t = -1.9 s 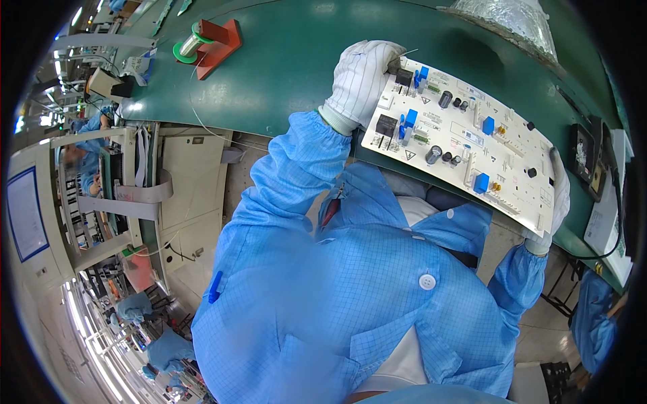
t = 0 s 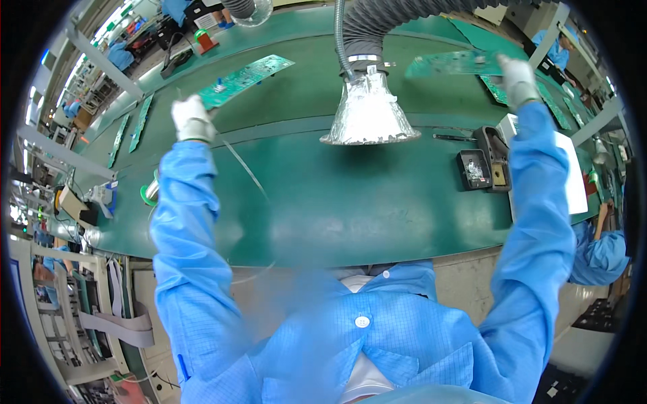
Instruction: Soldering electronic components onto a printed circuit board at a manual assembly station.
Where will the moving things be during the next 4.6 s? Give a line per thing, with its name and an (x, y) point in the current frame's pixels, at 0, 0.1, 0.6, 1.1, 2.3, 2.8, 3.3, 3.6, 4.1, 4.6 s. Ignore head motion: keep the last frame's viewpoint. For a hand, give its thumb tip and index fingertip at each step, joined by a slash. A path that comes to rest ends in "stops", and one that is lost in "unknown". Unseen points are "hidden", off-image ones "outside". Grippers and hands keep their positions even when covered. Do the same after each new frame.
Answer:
narrow green and white circuit board: (246, 81) (259, 81) (277, 101) stops
narrow green and white circuit board: (455, 65) (440, 59) (401, 75) (401, 75) (401, 75) (401, 75) (401, 75) hidden hidden hidden
wide green double circuit board panel: (495, 89) (495, 89) (480, 71) (485, 53) (363, 214) (361, 204) (367, 212) stops
rotary encoder with blue shaft: hidden hidden hidden hidden hidden hidden (484, 206) (400, 232) (388, 212) (385, 205)
rotary encoder with blue shaft: hidden hidden hidden hidden hidden hidden (496, 219) (413, 234) (416, 186) (406, 182)
thin silver solder wire: (241, 162) (266, 161) (262, 218) (275, 227) (263, 214) (269, 203) (317, 197) (347, 193) (394, 188) (391, 186)
left hand: (197, 93)/(191, 95) (226, 92)/(224, 95) (266, 221)/(263, 218) (271, 235)/(266, 237) (291, 232)/(285, 225) (288, 217)/(274, 211) (391, 245)/(376, 227) (411, 242)/(388, 222) (399, 219)/(384, 205) (394, 213)/(380, 201)
right hand: (496, 65)/(499, 61) (468, 74)/(474, 70) (501, 90)/(502, 91) (504, 77)/(504, 76) (563, 181)/(568, 183) (553, 189)/(555, 188) (508, 209)/(493, 204) (422, 223)/(404, 225) (414, 189)/(412, 179) (405, 184)/(404, 172)

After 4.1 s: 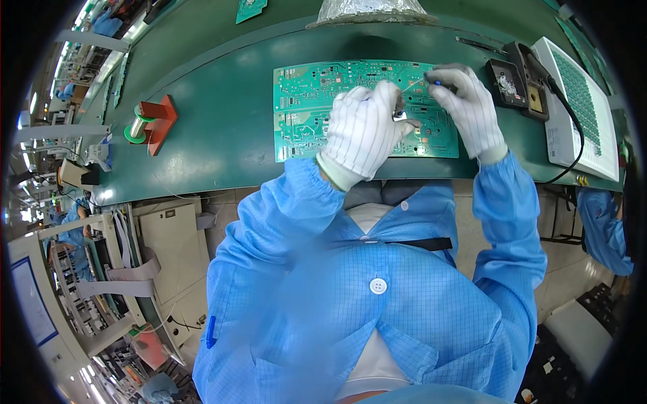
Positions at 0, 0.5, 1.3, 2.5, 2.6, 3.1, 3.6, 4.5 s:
rotary encoder with blue shaft: (399, 115) (395, 107) (425, 128) (418, 146) stops
rotary encoder with blue shaft: (436, 83) (422, 82) (418, 76) (412, 95) stops
black soldering iron: (555, 89) (555, 89) (555, 89) (555, 89) (557, 93) (507, 123) (467, 138) (464, 138)
thin silver solder wire: (407, 88) (404, 86) hidden hidden (377, 106) (407, 71) (408, 74) (415, 82)
left hand: (415, 127)/(395, 107) (409, 120)/(390, 103) (418, 136)/(420, 123) (411, 150)/(399, 124) (389, 137)/(379, 114) (379, 63)/(380, 60) (402, 67)/(395, 58) (412, 76)/(405, 67)
right hand: (434, 92)/(431, 80) (422, 88)/(421, 73) (412, 84)/(417, 71) (559, 110)/(558, 102) (553, 100)/(553, 92) (504, 140)/(510, 127) (448, 145)/(456, 136) (443, 144)/(454, 134)

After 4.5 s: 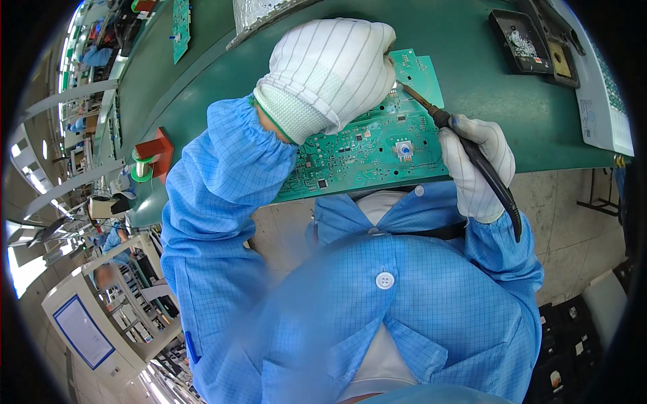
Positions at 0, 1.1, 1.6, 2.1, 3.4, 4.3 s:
black soldering iron: (460, 137) (456, 138) (449, 148) (345, 186) (338, 184) (348, 185)
thin silver solder wire: (390, 63) (382, 59) (387, 54) (365, 83) (370, 84) (382, 46)
left hand: (383, 58)/(374, 46) (381, 78)/(363, 63) (393, 79)/(361, 69) (352, 84)/(337, 78) (357, 90)/(349, 80) (388, 68)/(358, 61)
right hand: (441, 136)/(453, 124) (438, 139)/(449, 124) (464, 141)/(464, 126) (396, 145)/(396, 141) (386, 140)/(384, 126) (385, 141)/(378, 132)

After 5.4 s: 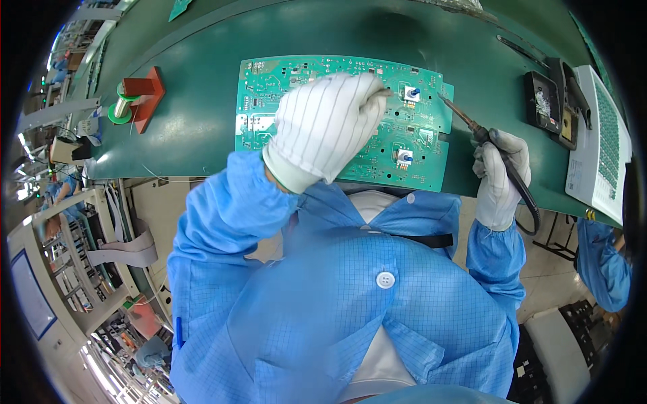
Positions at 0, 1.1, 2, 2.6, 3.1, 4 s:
black soldering iron: (492, 147) (481, 152) (474, 157) (473, 156) (467, 159) (464, 160)
left hand: (384, 99)/(376, 91) (381, 94)/(379, 87) (373, 95)/(367, 89) (372, 99)/(367, 92) (374, 104)/(364, 98) (377, 104)/(366, 99)
right hand: (488, 144)/(491, 134) (472, 165)/(474, 149) (468, 170)/(467, 150) (465, 172)/(464, 151) (458, 175)/(458, 156) (454, 176)/(455, 156)

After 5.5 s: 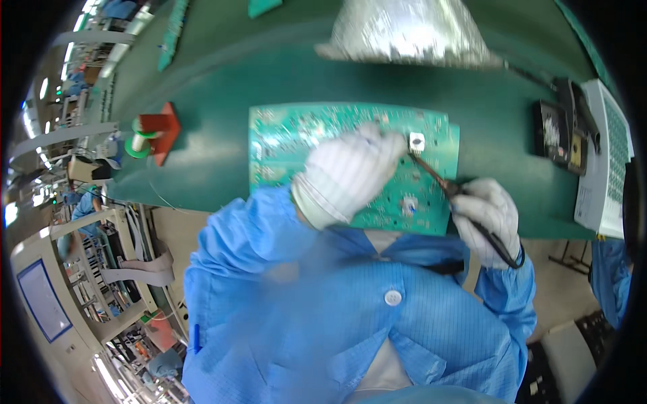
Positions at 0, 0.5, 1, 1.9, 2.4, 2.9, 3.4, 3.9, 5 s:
black soldering iron: (465, 202) (495, 188) (570, 185) (498, 211) (487, 214) (476, 206) stops
thin silver solder wire: hidden (419, 105) (407, 172) (430, 120) (431, 112) (436, 123) (439, 125) (439, 128) (332, 191)
left hand: (383, 151)/(378, 148) (402, 110)/(396, 101) (383, 184)/(393, 164) (417, 125)/(415, 116) (418, 106)/(411, 95) (422, 114)/(416, 105) (428, 119)/(422, 107) (429, 126)/(421, 111) (425, 120)/(391, 104)
right hand: (457, 215)/(459, 202) (486, 192)/(489, 177) (562, 177)/(568, 173) (489, 194)/(500, 191) (475, 198)/(488, 199) (462, 194)/(476, 189) stops

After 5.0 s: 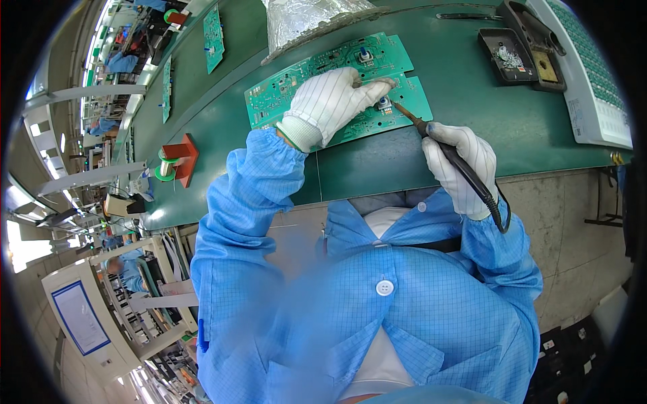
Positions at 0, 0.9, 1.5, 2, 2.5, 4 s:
black soldering iron: (444, 146) (458, 159) (396, 166) (398, 166) (400, 164) (397, 174)
thin silver solder wire: (318, 174) (361, 72) (368, 103) (375, 104) (373, 104) (333, 195)
left hand: (380, 91)/(352, 90) (351, 93)/(353, 76) (355, 108)/(348, 107) (360, 110)/(353, 105) (358, 112)/(356, 104) (403, 91)/(365, 85)
right hand: (427, 143)/(433, 131) (445, 147)/(444, 138) (386, 148)/(379, 143) (386, 149)/(377, 138) (390, 150)/(382, 136) (393, 159)/(384, 150)

